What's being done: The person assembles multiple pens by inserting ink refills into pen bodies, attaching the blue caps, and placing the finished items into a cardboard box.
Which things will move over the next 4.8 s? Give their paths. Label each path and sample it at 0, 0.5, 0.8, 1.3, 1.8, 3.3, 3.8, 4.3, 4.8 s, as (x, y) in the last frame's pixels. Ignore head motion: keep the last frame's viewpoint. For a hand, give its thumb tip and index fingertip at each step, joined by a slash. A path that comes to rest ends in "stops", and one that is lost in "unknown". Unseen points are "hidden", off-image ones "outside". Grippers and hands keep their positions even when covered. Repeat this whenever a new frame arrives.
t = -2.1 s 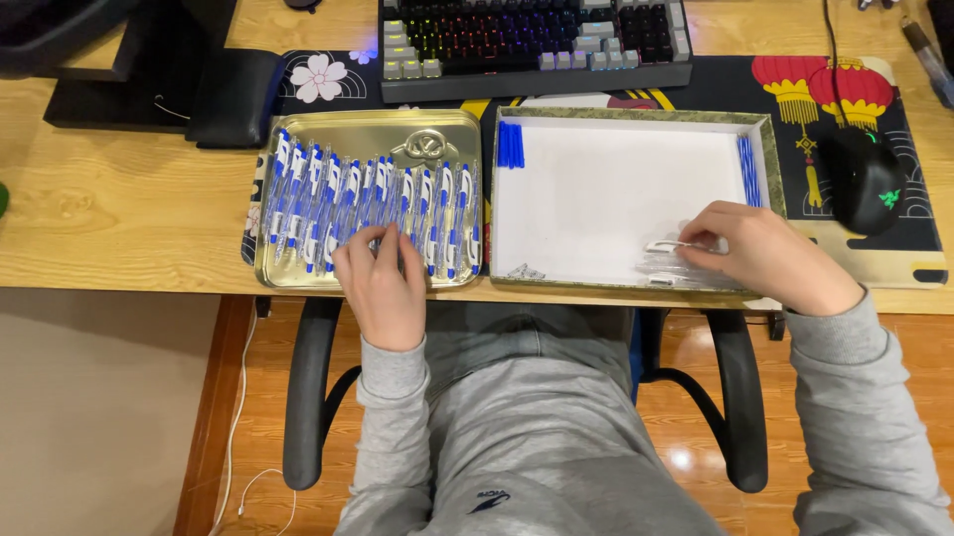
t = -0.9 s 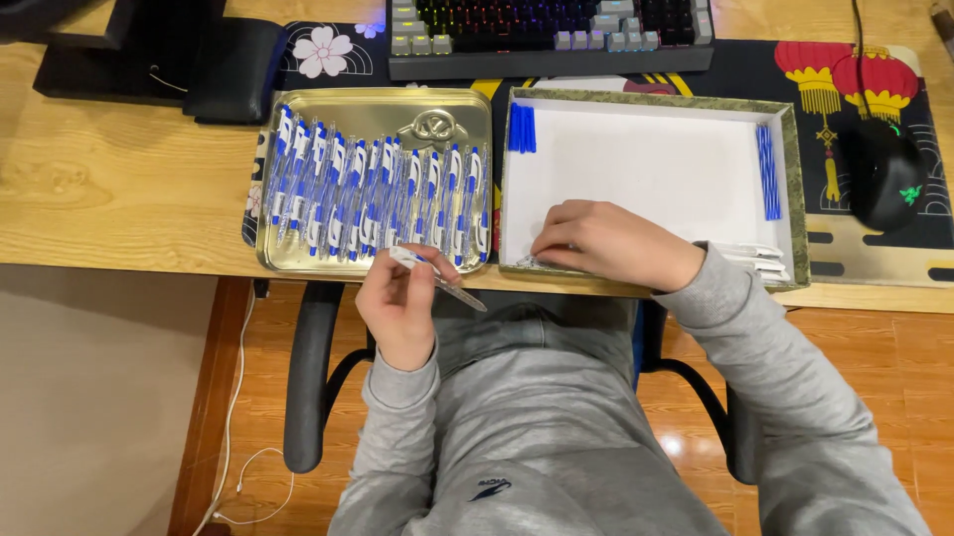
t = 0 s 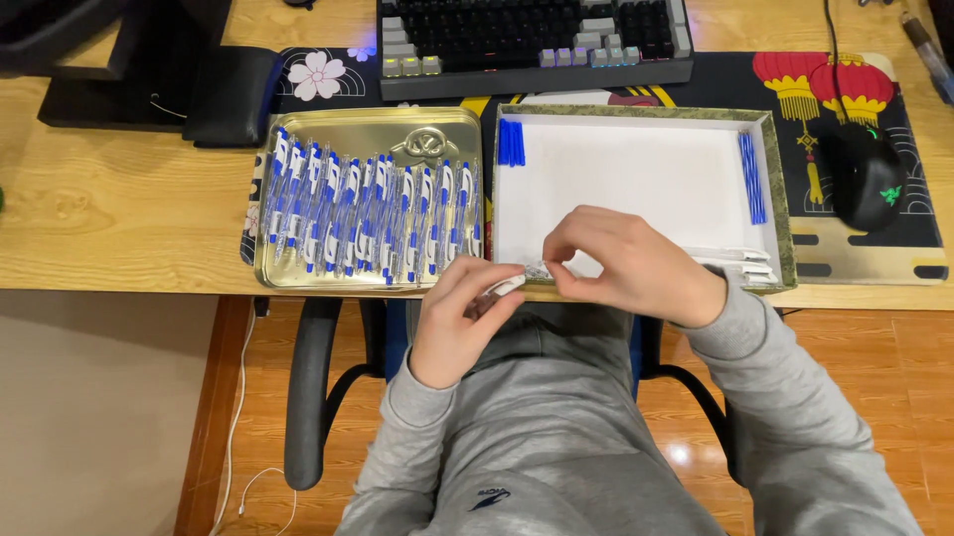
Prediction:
clear pen barrel with white clip: (492, 293) (496, 295) (500, 297) (493, 294) (491, 296) (491, 296) (500, 306) stops
blue ink refill: (747, 177) (747, 177) (747, 177) hidden hidden (628, 248) (593, 292) (587, 293) hidden
left hand: (520, 294)/(519, 268) (520, 289)/(522, 274) (526, 292)/(531, 278) (515, 289)/(518, 276) (514, 290)/(518, 283) (518, 287)/(526, 278) (530, 301)/(535, 295) stops
right hand: (547, 267)/(551, 264) (546, 268)/(560, 278) (541, 290)/(544, 286) (664, 193)/(708, 157) (703, 175)/(740, 143) (635, 259)/(633, 249) (615, 290)/(602, 288) (606, 289)/(594, 287) (549, 199)/(522, 159)

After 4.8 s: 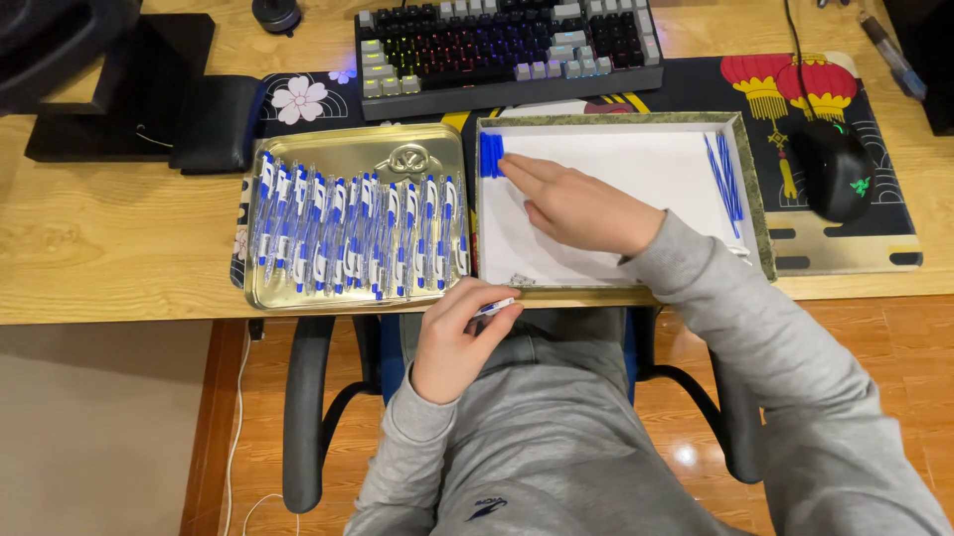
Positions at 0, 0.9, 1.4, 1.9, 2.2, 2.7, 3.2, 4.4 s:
clear pen barrel with white clip: (486, 313) (484, 313) (492, 318) (500, 326) (504, 330) (509, 331) (549, 346) (355, 236)
blue pen cap: (501, 150) (563, 178) (546, 293) (550, 317) (548, 323) (548, 321) (577, 347) hidden
left hand: (517, 306)/(520, 294) (516, 305)/(516, 290) (526, 310)/(533, 300) (537, 325)/(538, 315) (540, 328)/(541, 318) (549, 329)/(546, 315) (557, 339)/(563, 337) (354, 243)/(340, 210)
right hand: (528, 206)/(500, 169) (589, 194)/(582, 188) (544, 301)/(530, 295) (550, 320)/(533, 313) (552, 323)/(547, 321) (557, 324)/(552, 325) (586, 346)/(588, 340) (663, 284)/(705, 231)

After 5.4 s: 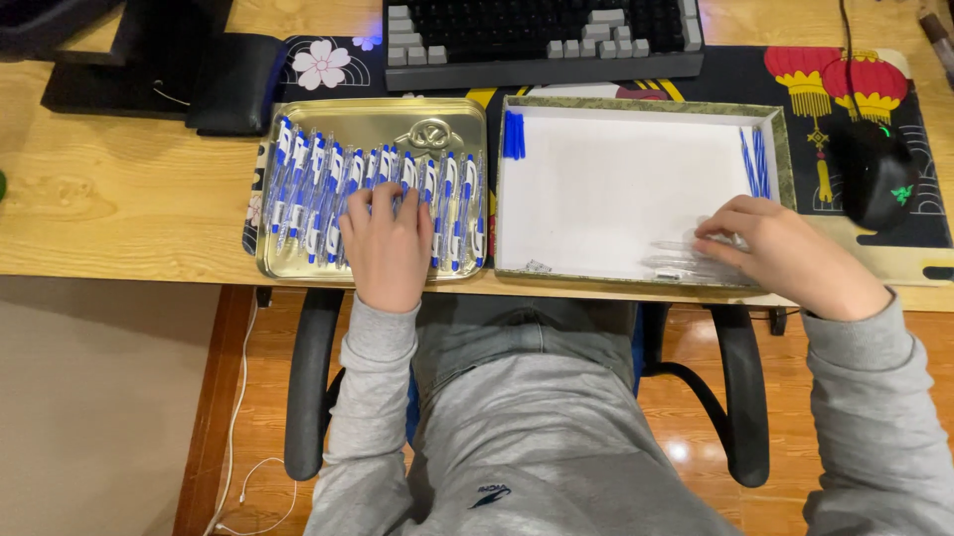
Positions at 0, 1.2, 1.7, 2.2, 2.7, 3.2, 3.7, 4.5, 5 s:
clear pen barrel with white clip: (710, 246) (423, 229) (442, 219) (453, 234) (502, 273) (526, 284) (533, 290) stops
small metal spring: hidden hidden hidden hidden hidden (556, 254) (573, 261) (569, 268) hidden
left hand: (421, 206)/(413, 195) (431, 260)/(446, 214) (461, 283)/(455, 216) (461, 302)/(443, 227) (507, 324)/(501, 238) (531, 298)/(536, 251) (534, 297)/(547, 263) stops
right hand: (700, 250)/(698, 235) (538, 271)/(542, 258) (539, 270)/(547, 272) (547, 274)/(558, 273) (553, 257)/(565, 260) (565, 257)/(558, 252) (588, 260)/(577, 256) (578, 263)/(570, 261) (591, 235)/(582, 211)

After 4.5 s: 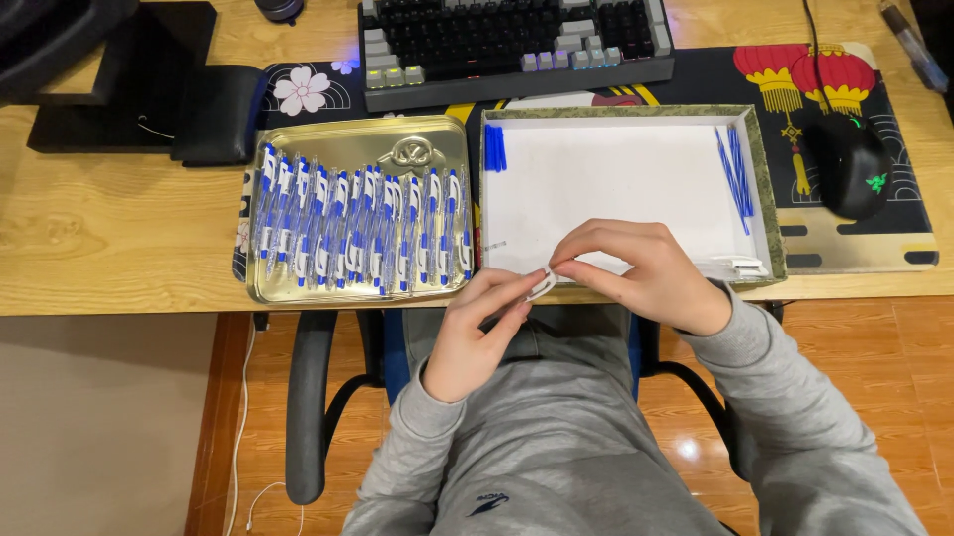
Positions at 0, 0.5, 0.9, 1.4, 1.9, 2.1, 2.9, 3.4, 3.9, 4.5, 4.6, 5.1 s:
clear pen barrel with white clip: (525, 298) (523, 295) (518, 296) (517, 297) (513, 300) (512, 298) (504, 314) stops
blue ink refill: (730, 180) (730, 180) (710, 186) (689, 193) (673, 197) (669, 201) (595, 294) (522, 297) hidden hidden hidden hidden
blue pen cap: (502, 147) (502, 147) (502, 147) (502, 147) (502, 147) (502, 147) (502, 147) (502, 147) (502, 147) (513, 145) (524, 143) (545, 177)
left hand: (526, 302)/(538, 272) (522, 302)/(535, 267) (521, 303)/(534, 266) (521, 304)/(536, 270) (521, 303)/(536, 283) (516, 299)/(532, 269) (536, 309)/(541, 303) (536, 301)/(532, 285) (528, 300)/(525, 288) (535, 304)/(530, 292) (536, 303)/(531, 291) (532, 301)/(535, 287)
right hand: (559, 266)/(550, 264) (570, 238)/(561, 214) (656, 200)/(698, 158) (686, 184)/(704, 155) (687, 198)/(678, 193) (669, 205)/(679, 207) (599, 295)/(588, 292) (541, 282)/(518, 242) (524, 213)/(504, 178) (542, 172)/(534, 173) (550, 169)/(542, 168) (561, 197)/(534, 161)

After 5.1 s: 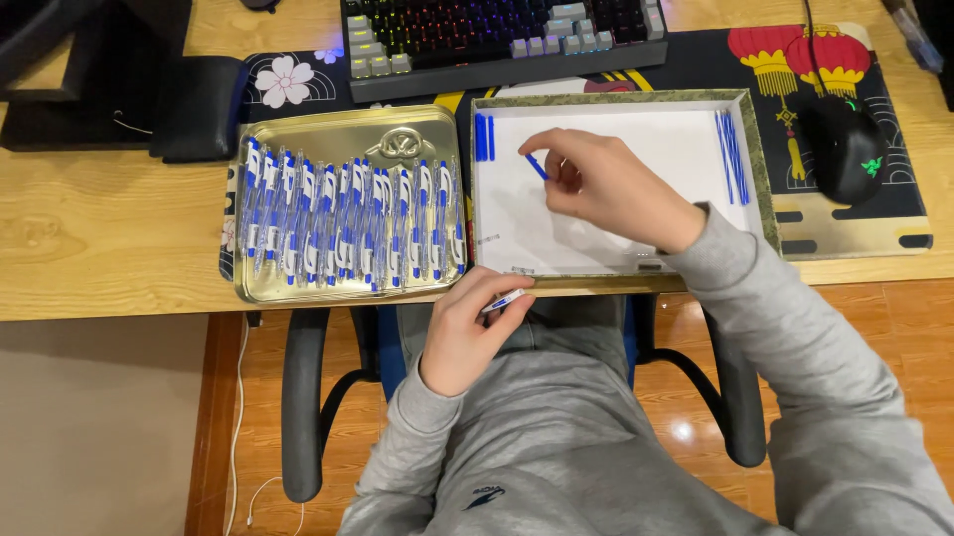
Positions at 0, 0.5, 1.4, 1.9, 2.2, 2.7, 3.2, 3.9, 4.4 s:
clear pen barrel with white clip: (492, 307) (495, 310) (492, 319) (498, 321) (510, 323) (552, 329) (548, 332) (360, 238) (364, 233)
blue pen cap: (538, 168) (568, 288) (538, 305) (546, 311) (550, 314) (595, 335) hidden hidden hidden
left hand: (528, 296)/(531, 281) (528, 303)/(535, 294) (529, 313)/(530, 300) (530, 315)/(531, 305) (543, 320)/(545, 307) (556, 326)/(560, 319) (564, 333)/(566, 319) (367, 250)/(365, 239) (386, 249)/(380, 228)
right hand: (555, 188)/(527, 150) (543, 296)/(529, 292) (546, 304)/(542, 293) (539, 315)/(524, 312) (559, 318)/(543, 314) (599, 337)/(594, 333) (564, 399)/(554, 293) (640, 326)/(661, 248) (659, 281)/(659, 236)

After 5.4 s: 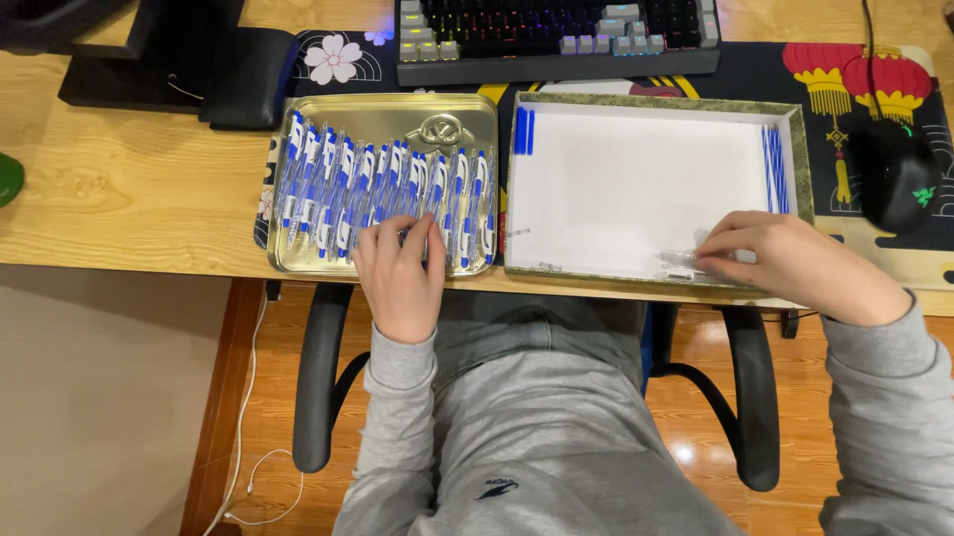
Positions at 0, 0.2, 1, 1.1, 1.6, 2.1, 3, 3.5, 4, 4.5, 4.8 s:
clear pen barrel with white clip: (713, 264) (719, 249) (523, 287) (517, 316) (493, 326) (526, 308) (522, 306) (527, 305) (519, 296) stops
blue ink refill: hidden hidden (772, 175) (772, 175) (772, 175) (772, 175) (772, 175) (742, 191) (719, 203) (645, 251) (634, 287)
small metal spring: (519, 232) (519, 232) (519, 232) (519, 232) (539, 252) (565, 277) hidden hidden hidden hidden hidden
left hand: (433, 227)/(432, 215) (432, 227)/(432, 218) (496, 299)/(496, 281) (483, 306)/(489, 298) (482, 297)/(496, 306) (553, 311)/(557, 281) (546, 304)/(560, 280) (548, 305)/(562, 281) (537, 292)/(551, 271) (536, 285)/(546, 271) (544, 296)/(551, 286)
right hand: (705, 268)/(695, 261) (710, 253)/(703, 240) (557, 241)/(546, 229) (543, 239)/(539, 230) (541, 230)/(544, 234) (572, 275)/(572, 269) (659, 205)/(694, 157) (717, 189)/(762, 161) (715, 209)/(730, 209) (649, 260)/(644, 244) (634, 286)/(633, 287)

